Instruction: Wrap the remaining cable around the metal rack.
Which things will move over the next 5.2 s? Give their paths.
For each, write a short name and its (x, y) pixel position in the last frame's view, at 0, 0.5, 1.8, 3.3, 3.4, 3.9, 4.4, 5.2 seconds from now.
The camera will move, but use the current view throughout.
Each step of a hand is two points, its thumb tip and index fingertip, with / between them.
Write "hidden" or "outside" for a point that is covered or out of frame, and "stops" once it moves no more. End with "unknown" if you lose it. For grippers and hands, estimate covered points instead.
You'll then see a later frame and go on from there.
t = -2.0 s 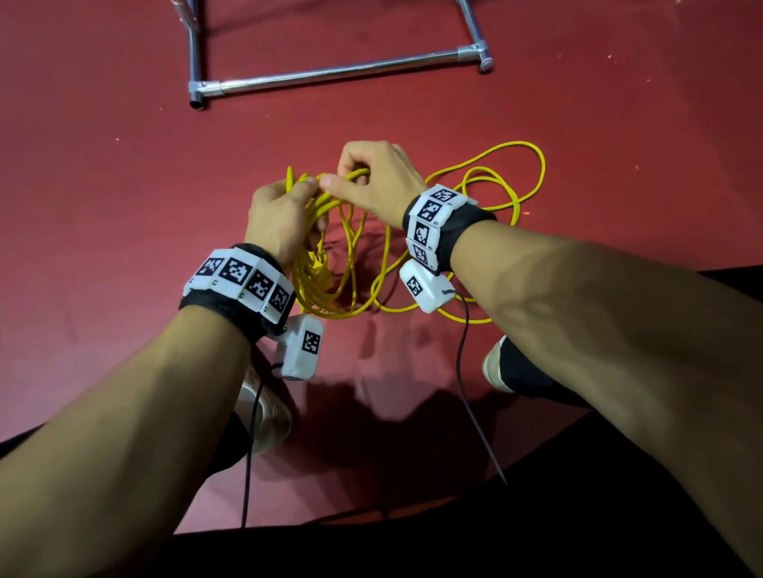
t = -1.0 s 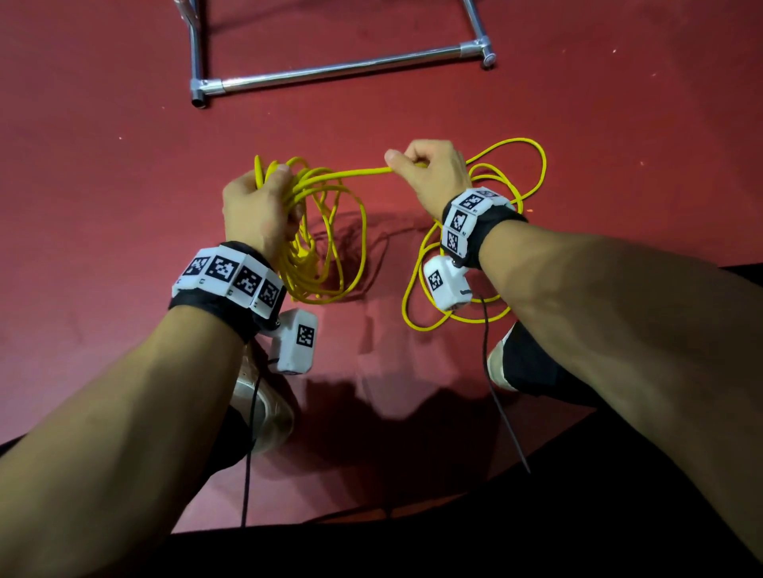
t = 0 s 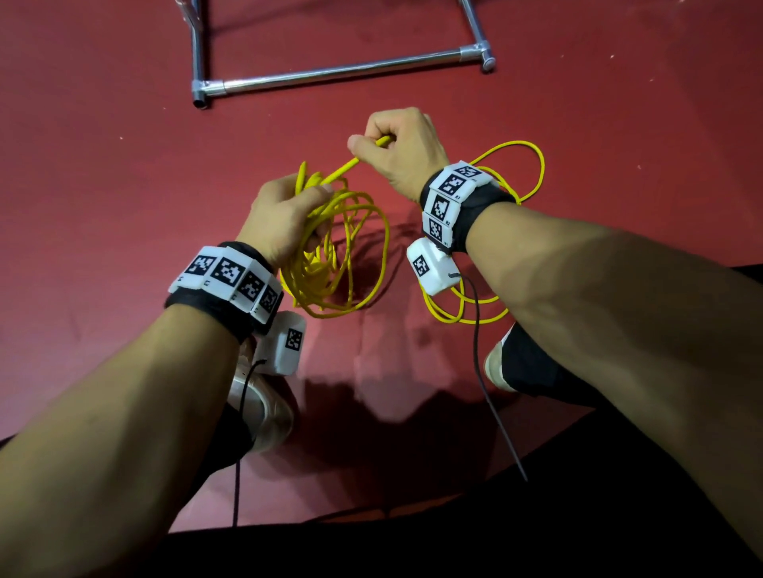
long yellow cable: (320, 253) (320, 243) (300, 230) (304, 242) (309, 247) (318, 239) (319, 254) (315, 198)
left hand: (331, 184)/(331, 203) (322, 173)/(308, 193) (276, 139)/(264, 170) (291, 169)/(291, 188) (298, 176)/(298, 194) (314, 181)/(307, 188) (291, 168)/(296, 199) (316, 73)/(311, 122)
right hand: (353, 137)/(380, 160) (336, 172)/(373, 193) (289, 181)/(296, 171) (391, 149)/(409, 167) (378, 154)/(398, 167) (308, 160)/(328, 175) (296, 186)/(310, 188) (307, 99)/(335, 121)

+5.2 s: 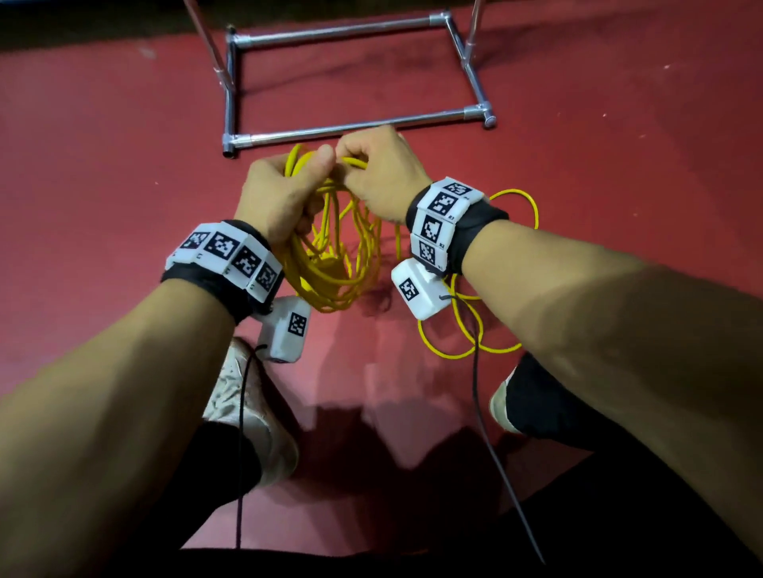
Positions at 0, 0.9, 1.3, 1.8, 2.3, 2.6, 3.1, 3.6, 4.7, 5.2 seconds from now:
long yellow cable: (330, 244) outside outside outside outside (315, 18) outside (287, 43) (291, 31) outside
left hand: (336, 143)/(329, 180) outside outside outside outside outside outside outside outside outside
right hand: (327, 161)/(350, 180) outside outside outside outside outside outside outside outside outside

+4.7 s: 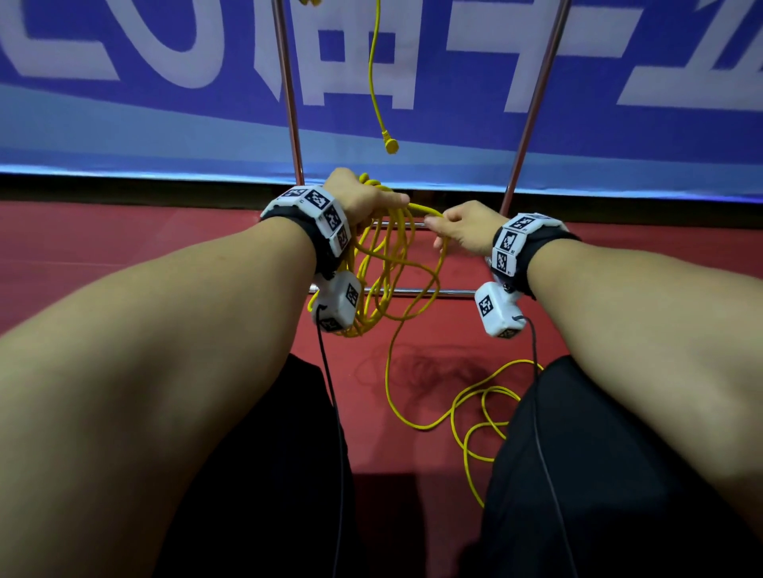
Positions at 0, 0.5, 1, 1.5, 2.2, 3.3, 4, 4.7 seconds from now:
long yellow cable: (379, 256) (362, 235) (364, 234) (368, 263) (388, 253) (382, 268) (374, 253) (383, 274)
left hand: (410, 196)/(376, 199) (374, 167)/(335, 171) (365, 156)/(336, 175) (379, 190)/(364, 202) (390, 174)/(384, 201) (390, 189)/(381, 212) (374, 162)/(351, 189) (391, 173)/(378, 209)
right hand: (421, 216)/(440, 238) (434, 225)/(453, 246) (400, 218)/(415, 258) (383, 218)/(405, 237) (379, 194)/(410, 197) (409, 195)/(418, 213) (405, 232)/(423, 256) (379, 197)/(403, 212)

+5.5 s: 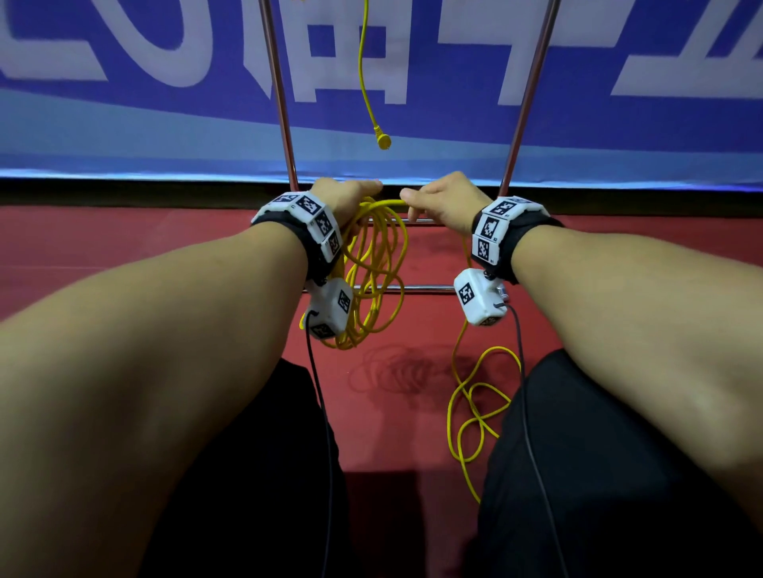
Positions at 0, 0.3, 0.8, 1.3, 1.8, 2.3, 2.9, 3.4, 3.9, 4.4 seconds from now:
long yellow cable: (370, 268) (376, 276) (373, 250) (386, 257) (381, 231) (370, 257) (383, 247) (370, 258) (383, 259) (384, 258)
left hand: (378, 182)/(366, 210) (385, 177)/(370, 210) (374, 152)/(340, 179) (386, 163)/(375, 198) (380, 137)/(364, 167) (372, 164)/(366, 192) (391, 154)/(369, 182) (380, 173)/(361, 194) (386, 151)/(368, 193) (402, 187)/(379, 196)
right hand: (402, 189)/(412, 218) (374, 200)/(400, 212) (396, 201)/(414, 232) (386, 172)/(409, 180) (400, 181)/(415, 201) (414, 176)/(429, 203) (408, 200)/(421, 210) (413, 173)/(420, 201) (398, 198)/(407, 193) (419, 190)/(447, 212)

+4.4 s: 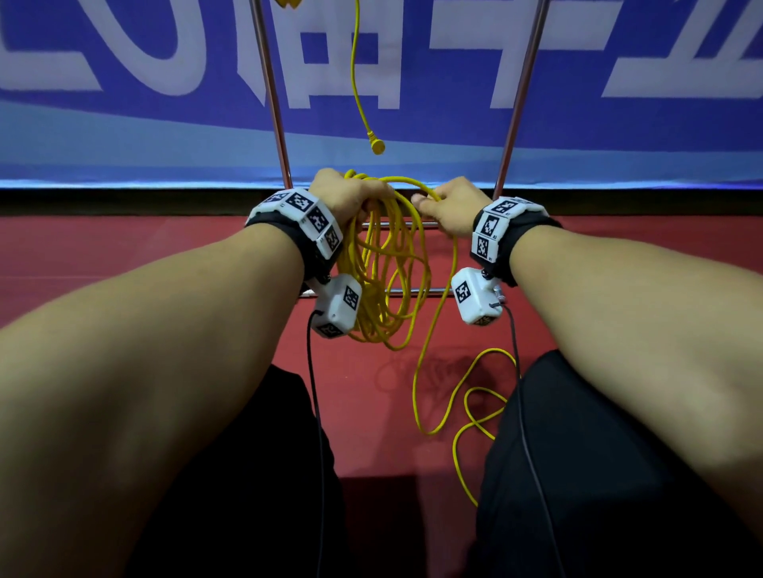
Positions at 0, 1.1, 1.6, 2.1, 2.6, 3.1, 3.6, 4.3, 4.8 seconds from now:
long yellow cable: (379, 262) (351, 249) (380, 265) (367, 252) (372, 275) (371, 259) (362, 272) (377, 266) (361, 271)
left hand: (395, 191)/(372, 202) (373, 174)/(341, 190) (379, 151)/(371, 195) (365, 167)/(350, 187) (377, 183)/(374, 211) (375, 169)/(352, 192) (369, 178)/(351, 204) (386, 166)/(366, 197) (366, 182)/(351, 202)
right hand: (413, 194)/(441, 215) (388, 209)/(390, 221) (369, 186)/(400, 188) (408, 195)/(422, 224) (384, 198)/(398, 215) (398, 219)/(413, 234) (412, 195)/(408, 208) (379, 208)/(398, 216) (418, 192)/(430, 210)

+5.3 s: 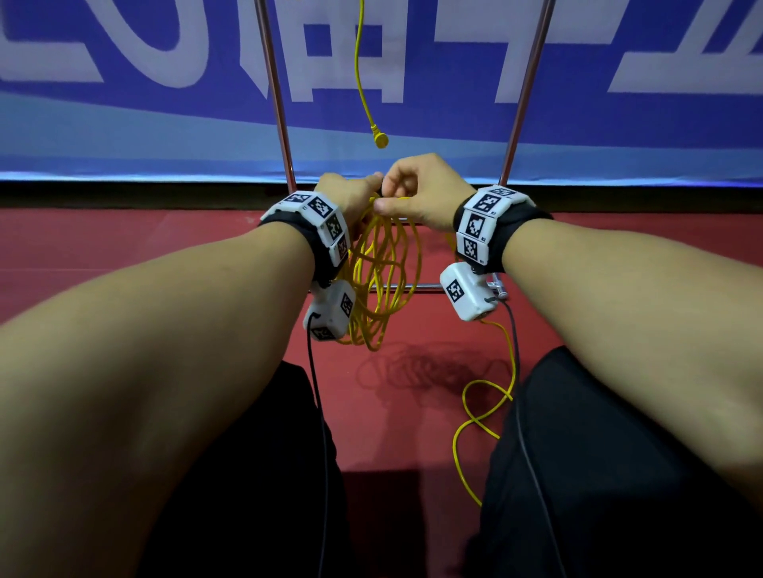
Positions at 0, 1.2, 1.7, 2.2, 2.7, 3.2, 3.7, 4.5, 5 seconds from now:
long yellow cable: (378, 272) (367, 271) (378, 274) (366, 263) (376, 277) (375, 266) (372, 272) (361, 248) (354, 259)
left hand: (377, 168)/(357, 188) (372, 170)/(358, 205) (392, 173)/(367, 203) (373, 167)/(346, 186) (389, 180)/(377, 213) (381, 175)/(360, 193) (374, 178)/(362, 201) (350, 146)/(330, 177) (363, 181)/(340, 188)
right hand: (375, 207)/(387, 199) (408, 181)/(423, 210) (381, 196)/(399, 203) (403, 184)/(419, 217) (380, 213)/(405, 220) (397, 223)/(411, 234) (389, 190)/(401, 213) (430, 199)/(428, 225) (379, 224)/(396, 234)

